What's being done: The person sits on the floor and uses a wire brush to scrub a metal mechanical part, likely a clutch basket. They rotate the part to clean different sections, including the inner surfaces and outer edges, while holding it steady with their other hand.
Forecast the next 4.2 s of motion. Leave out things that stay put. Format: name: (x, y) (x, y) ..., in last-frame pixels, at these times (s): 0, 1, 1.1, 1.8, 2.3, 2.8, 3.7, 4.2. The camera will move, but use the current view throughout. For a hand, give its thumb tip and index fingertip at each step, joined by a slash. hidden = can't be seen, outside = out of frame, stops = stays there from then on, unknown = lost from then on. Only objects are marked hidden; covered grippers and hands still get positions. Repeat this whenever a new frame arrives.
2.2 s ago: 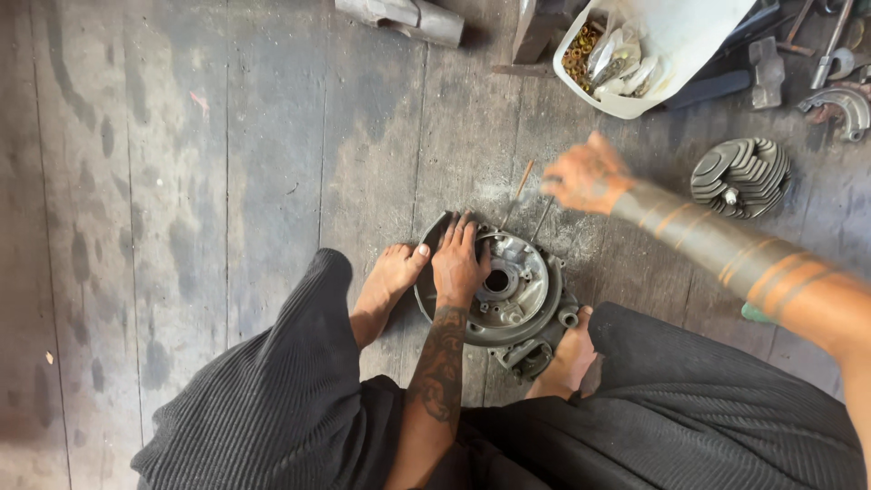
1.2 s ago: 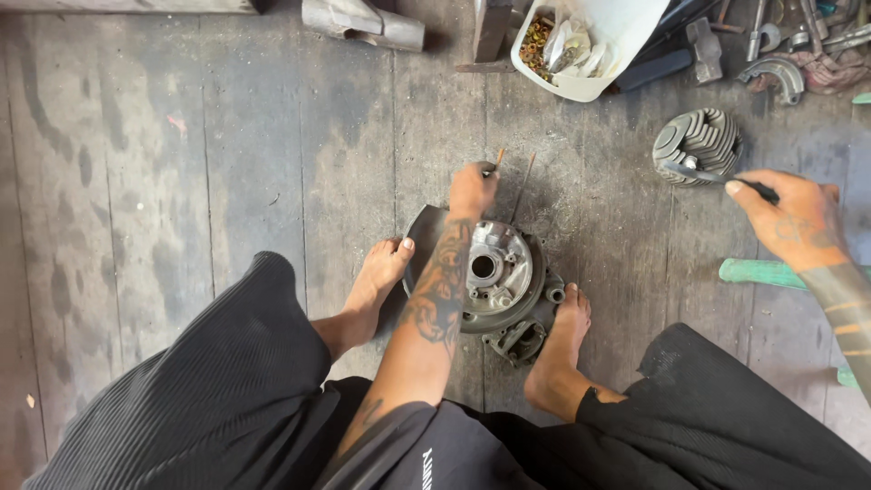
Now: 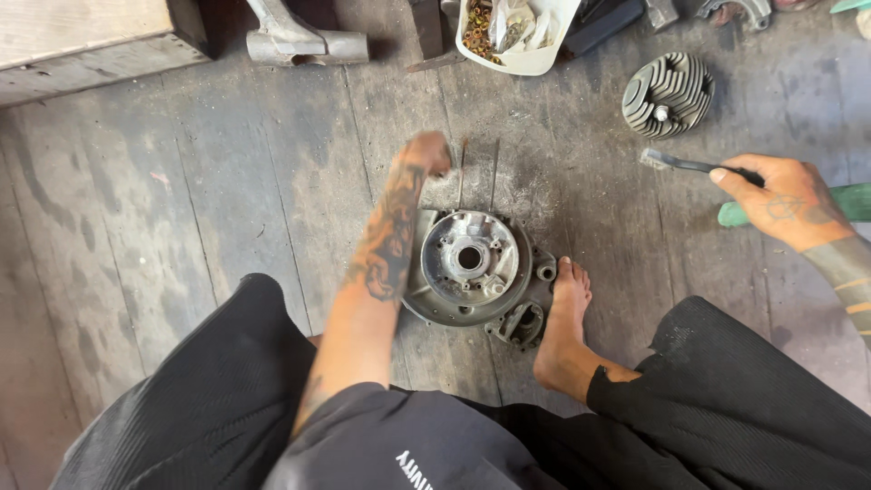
wire brush with dark handle: (701, 166) (455, 205) (454, 213) (462, 174) (455, 200) (460, 198) (466, 173) (459, 178)
left hand: (451, 162)/(450, 163) (450, 235)/(452, 194) (446, 217)/(449, 188) (445, 222)/(449, 206) stops
right hand: (720, 173)/(720, 179) (458, 235)/(467, 209) (461, 241)/(466, 210) (456, 220)/(459, 185) (456, 242)/(459, 210) (457, 242)/(462, 209) (460, 218)/(465, 183) (461, 215)/(463, 182)

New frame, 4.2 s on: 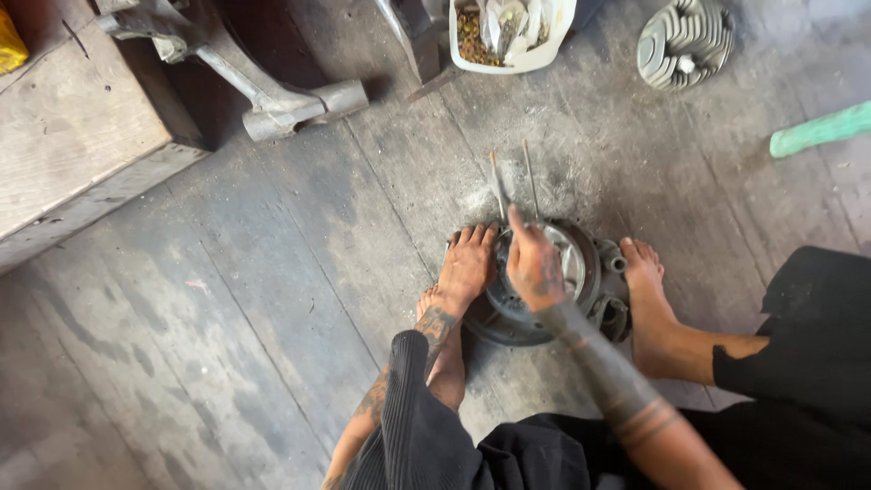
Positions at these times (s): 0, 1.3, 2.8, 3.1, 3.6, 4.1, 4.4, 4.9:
wire brush with dark handle: (504, 199) (504, 164) (505, 175) (502, 180) (502, 151) (506, 179) (517, 182) (520, 181)
right hand: (517, 236)/(508, 202) (517, 214)/(509, 180) (519, 214)/(508, 184) (515, 222)/(504, 191) (521, 198)/(510, 169) (519, 219)/(510, 187) (528, 210)/(520, 184) (536, 209)/(526, 188)

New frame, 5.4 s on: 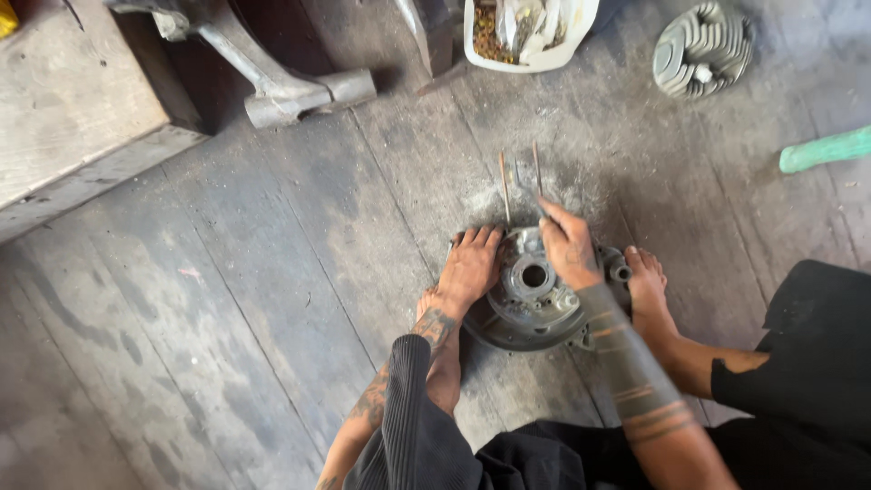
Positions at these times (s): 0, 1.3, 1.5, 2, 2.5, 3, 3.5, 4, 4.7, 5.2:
wire brush with dark handle: (531, 195) (515, 176) (513, 197) (526, 185) (524, 172) (517, 171) (520, 191) (514, 183) (515, 194) (513, 167)
right hand: (542, 218)/(536, 196) (529, 210)/(520, 182) (523, 223)/(514, 197) (538, 215)/(529, 191) (537, 206)/(528, 180) (536, 214)/(525, 183) (536, 228)/(524, 194) (525, 232)/(516, 198) (528, 235)/(521, 198) (526, 215)/(520, 183)

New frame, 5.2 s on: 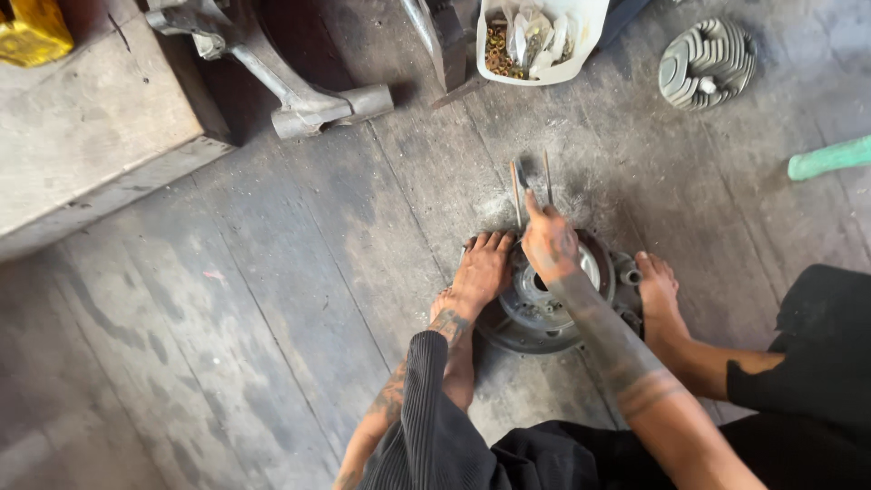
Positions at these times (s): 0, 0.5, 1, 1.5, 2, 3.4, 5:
wire brush with dark handle: (524, 182) (522, 167) (514, 169) (527, 129) (511, 170) (545, 177) (556, 179)
right hand: (536, 227)/(530, 198) (537, 209)/(526, 183) (569, 177)/(557, 165) (581, 112)/(587, 130) (524, 154)/(545, 174) (566, 175)/(570, 171) (579, 150)/(596, 158)

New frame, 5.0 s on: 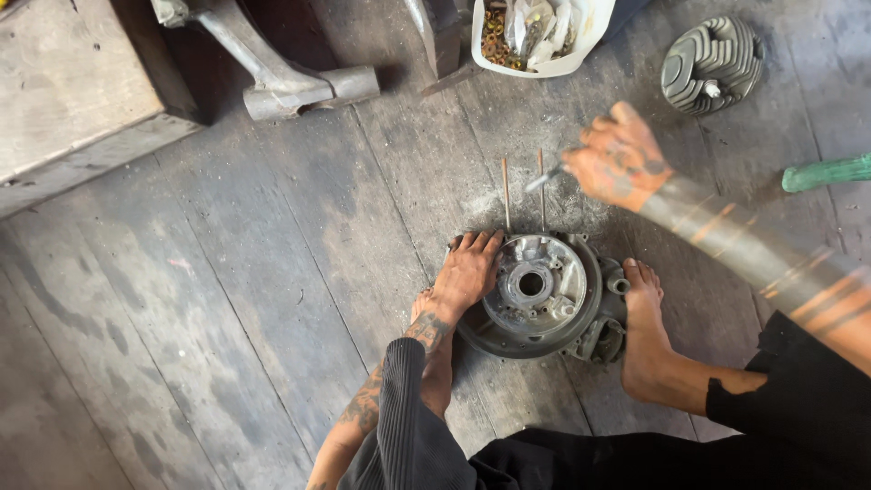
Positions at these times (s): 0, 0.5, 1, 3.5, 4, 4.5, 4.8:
wire brush with dark handle: (548, 176) (555, 160) (562, 155) (669, 128) (739, 160) (815, 195) (772, 269)
small dark scrap of abrasive pad: hidden hidden hidden (521, 196) (534, 152) (467, 84) (341, 199)
left hand: (499, 256)/(500, 231) (499, 255)/(500, 230) (499, 255)/(500, 231) (528, 200)/(524, 193) (549, 162)/(538, 162) (483, 84)/(481, 74) (358, 195)/(367, 196)
right hand: (574, 144)/(593, 155) (607, 98)/(625, 123) (568, 158)/(574, 151) (691, 126)/(701, 109) unknown

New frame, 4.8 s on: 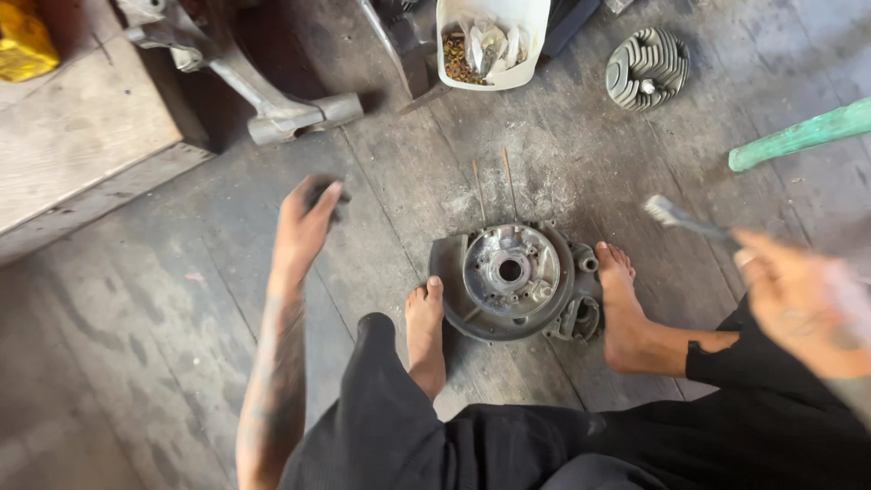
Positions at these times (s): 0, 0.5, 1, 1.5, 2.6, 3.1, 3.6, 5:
wire brush with dark handle: (701, 227) (596, 299) (577, 310) (526, 270) (542, 280) (543, 286) (536, 263) (597, 236)
small dark scrap of abrasive pad: (323, 191) outside hidden hidden hidden hidden hidden hidden
left hand: (336, 186)/(344, 188) outside/(264, 471) (436, 289)/(407, 262) (433, 282)/(430, 281) (434, 283)/(432, 285) (431, 281)/(429, 278) (430, 278)/(427, 279) (433, 271)/(423, 266)
right hand: (744, 262)/(735, 232) (617, 335)/(606, 294) (594, 340)/(581, 309) (549, 313)/(539, 285) (567, 314)/(556, 290) (559, 316)/(549, 283) (556, 304)/(546, 289) (612, 259)/(603, 238)

